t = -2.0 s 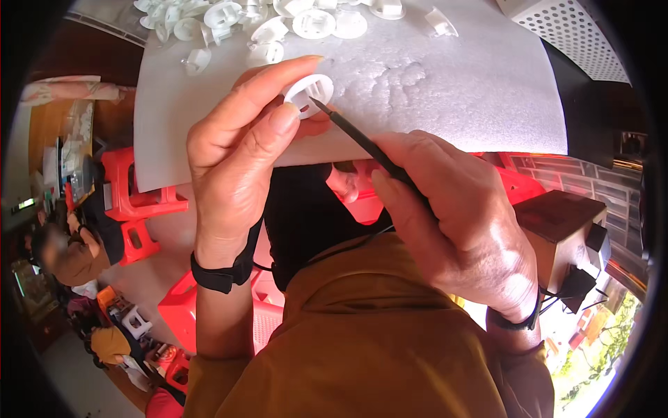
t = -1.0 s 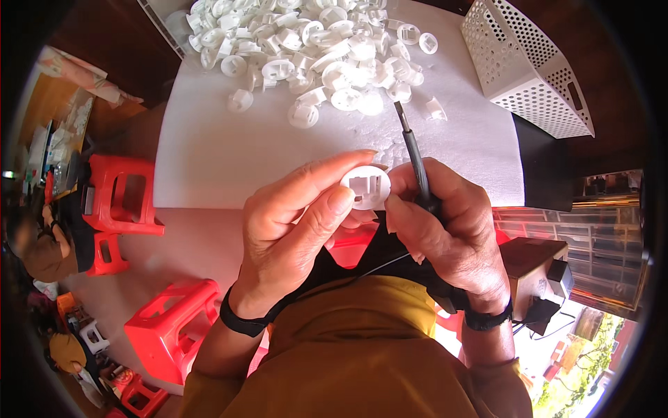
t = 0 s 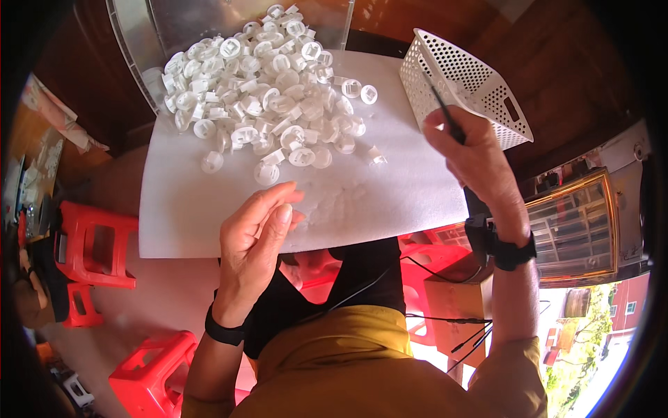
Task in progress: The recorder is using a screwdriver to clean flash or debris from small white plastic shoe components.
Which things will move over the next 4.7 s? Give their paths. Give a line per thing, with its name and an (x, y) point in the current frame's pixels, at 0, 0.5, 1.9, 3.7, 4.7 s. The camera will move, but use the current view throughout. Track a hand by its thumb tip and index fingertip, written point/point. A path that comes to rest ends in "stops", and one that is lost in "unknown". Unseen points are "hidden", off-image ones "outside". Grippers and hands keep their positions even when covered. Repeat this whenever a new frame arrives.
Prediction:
black flathead screwdriver: (447, 113) (382, 192) (400, 204) (360, 221) (352, 220)
round white plastic part: (375, 156) (356, 178) (336, 221) (322, 240) (320, 238)
left hand: (288, 208)/(294, 185) (299, 208)/(306, 187) (331, 241)/(329, 194) (312, 230)/(322, 230) (313, 224)/(319, 229)
right hand: (431, 129)/(431, 133) (378, 201)/(371, 180) (358, 234)/(356, 225) (327, 255)/(329, 246) (322, 254)/(325, 245)

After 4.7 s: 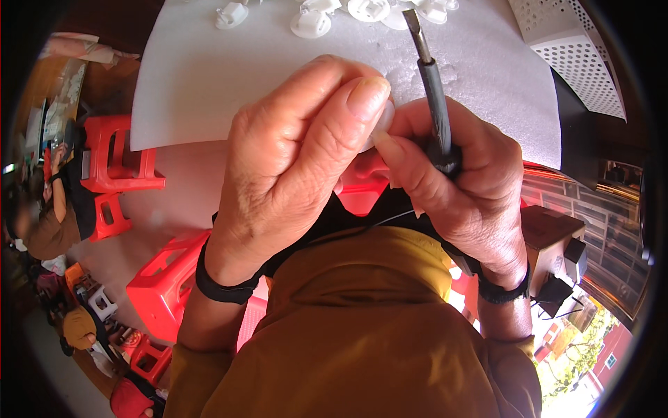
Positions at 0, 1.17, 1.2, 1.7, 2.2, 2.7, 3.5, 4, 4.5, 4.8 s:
black flathead screwdriver: (436, 104) (463, 107) (463, 110) (440, 147) (433, 153) (430, 154) (456, 125) (455, 130) (456, 124) (444, 111)
round white plastic part: (383, 119) (389, 115) (387, 115) (392, 124) (389, 125) (385, 120) (387, 127) (388, 144) (386, 137) (384, 128)
left hand: (376, 82)/(382, 105) (373, 104)/(376, 76) (376, 117)/(374, 78) (357, 134)/(388, 88) (355, 133)/(389, 90) (363, 123)/(391, 93) (367, 132)/(385, 111) (362, 145)/(387, 114) (372, 134)/(389, 109) (369, 121)/(389, 103)
right hand: (380, 149)/(387, 136) (400, 138)/(408, 129) (401, 137)/(410, 128) (400, 147)/(423, 123) (401, 149)/(417, 135) (403, 144)/(412, 131) (403, 148)/(415, 142) (400, 158)/(401, 148) (397, 161)/(405, 160) (394, 153)/(393, 142)

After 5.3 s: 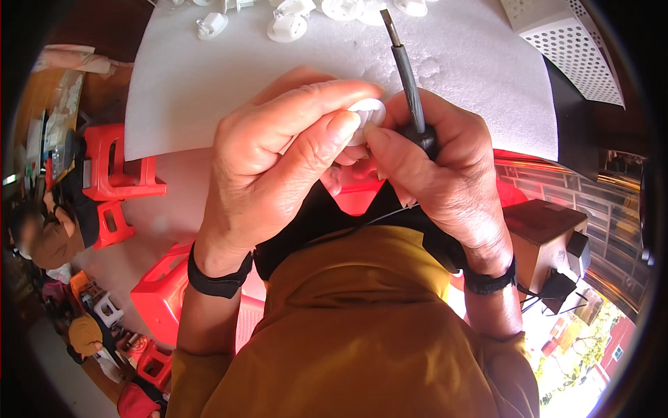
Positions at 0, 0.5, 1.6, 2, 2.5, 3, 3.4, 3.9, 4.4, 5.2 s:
black flathead screwdriver: (410, 90) (413, 122) (399, 141) (397, 142) (394, 145) (401, 153) (421, 100) (408, 99) (389, 124) (391, 135)
round white plastic part: (365, 118) (335, 82) (344, 86) (344, 86) (344, 86) (345, 88) (345, 89) (346, 87) (342, 85) (339, 89)
left hand: (339, 112)/(364, 92) (312, 72)/(342, 59) (322, 74)/(348, 64) (326, 74)/(348, 64) (328, 76)/(351, 66) (330, 75)/(355, 68) (329, 74)/(352, 68) (330, 74)/(352, 69) (324, 72)/(351, 66) (320, 75)/(346, 67)
right hand: (369, 133)/(367, 128) (403, 161)/(401, 144) (404, 166)/(397, 146) (402, 169)/(397, 148) (397, 173)/(389, 157) (392, 177)/(392, 165) (389, 126)/(386, 132) (375, 133)/(381, 145) (356, 160)/(359, 150) (362, 163)/(363, 149)

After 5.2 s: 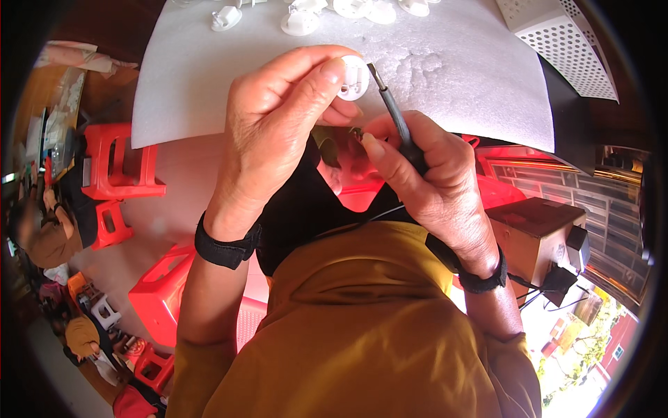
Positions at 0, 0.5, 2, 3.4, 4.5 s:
black flathead screwdriver: (400, 124) (435, 105) (385, 54) (403, 111) (367, 102)
round white plastic part: (353, 78) (349, 80) (362, 86) (363, 62) (338, 67)
left hand: (336, 64)/(358, 59) (328, 67)/(353, 61) (343, 84)/(365, 59) (352, 52)/(363, 39) (324, 55)/(345, 48)
right hand: (372, 150)/(373, 138) (399, 133)/(398, 126) (364, 100)/(371, 110) (420, 140)/(416, 129) (387, 143)/(395, 149)

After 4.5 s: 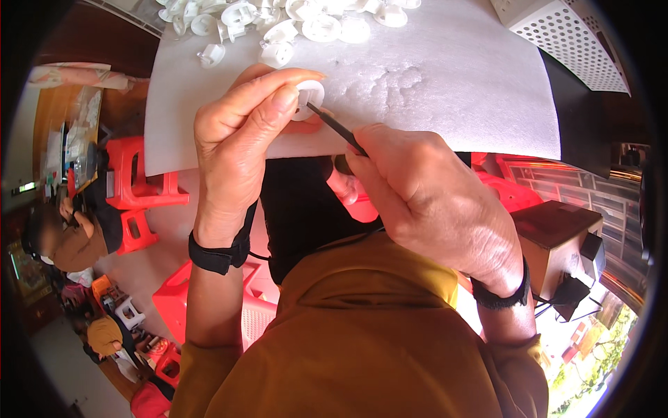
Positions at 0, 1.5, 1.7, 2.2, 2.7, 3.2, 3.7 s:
black flathead screwdriver: (340, 130) (315, 112) (313, 111) (365, 123) (325, 147) (322, 159) (307, 151)
round white plastic part: (308, 99) (299, 79) (305, 77) (274, 84) (252, 105) (248, 119) (253, 120)
left hand: (292, 91)/(315, 78) (284, 88)/(299, 56) (290, 87)/(304, 56) (237, 89)/(267, 50) (211, 122)/(247, 64) (208, 138)/(234, 74) (226, 137)/(248, 84)
right hand: (361, 169)/(372, 172) (342, 167)/(351, 168) (341, 170)/(345, 168) (355, 167)/(358, 139) (350, 194)/(350, 169) (350, 209)/(368, 198) (345, 206)/(365, 201)

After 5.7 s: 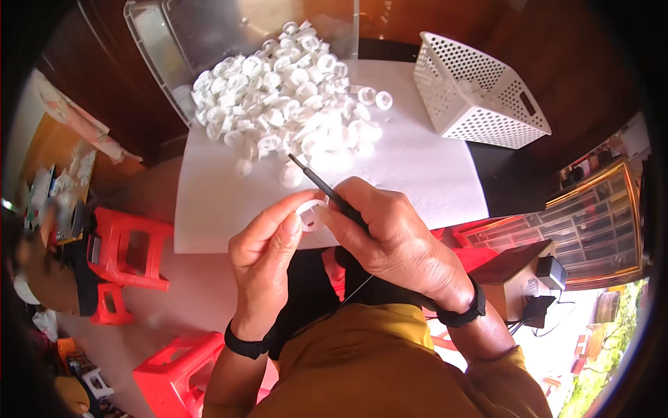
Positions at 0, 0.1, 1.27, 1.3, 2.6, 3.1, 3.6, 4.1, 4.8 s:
black flathead screwdriver: (332, 194) (353, 196) (380, 135) (376, 142) (381, 192) (376, 200) (368, 204) (362, 200) (367, 196)
round white plastic part: (310, 214) (330, 213) hidden hidden hidden hidden hidden hidden hidden
round white plastic part: hidden hidden (353, 157) (350, 167) (345, 221) stops
left hand: (294, 220)/(305, 194) (312, 218)/(324, 189) (325, 192)/(326, 165) (324, 191)/(325, 161) (338, 241)/(339, 201) (335, 252)/(338, 211) (339, 249)/(335, 208) (337, 246)/(334, 203) (335, 248)/(331, 202)
right hand: (328, 215)/(341, 213) (354, 213)/(369, 212) (365, 145)/(377, 161) (362, 155)/(373, 171) (359, 233)/(361, 225) (355, 240)/(354, 223) (353, 237)/(358, 222) (352, 235)/(358, 224) (355, 232)/(360, 229)

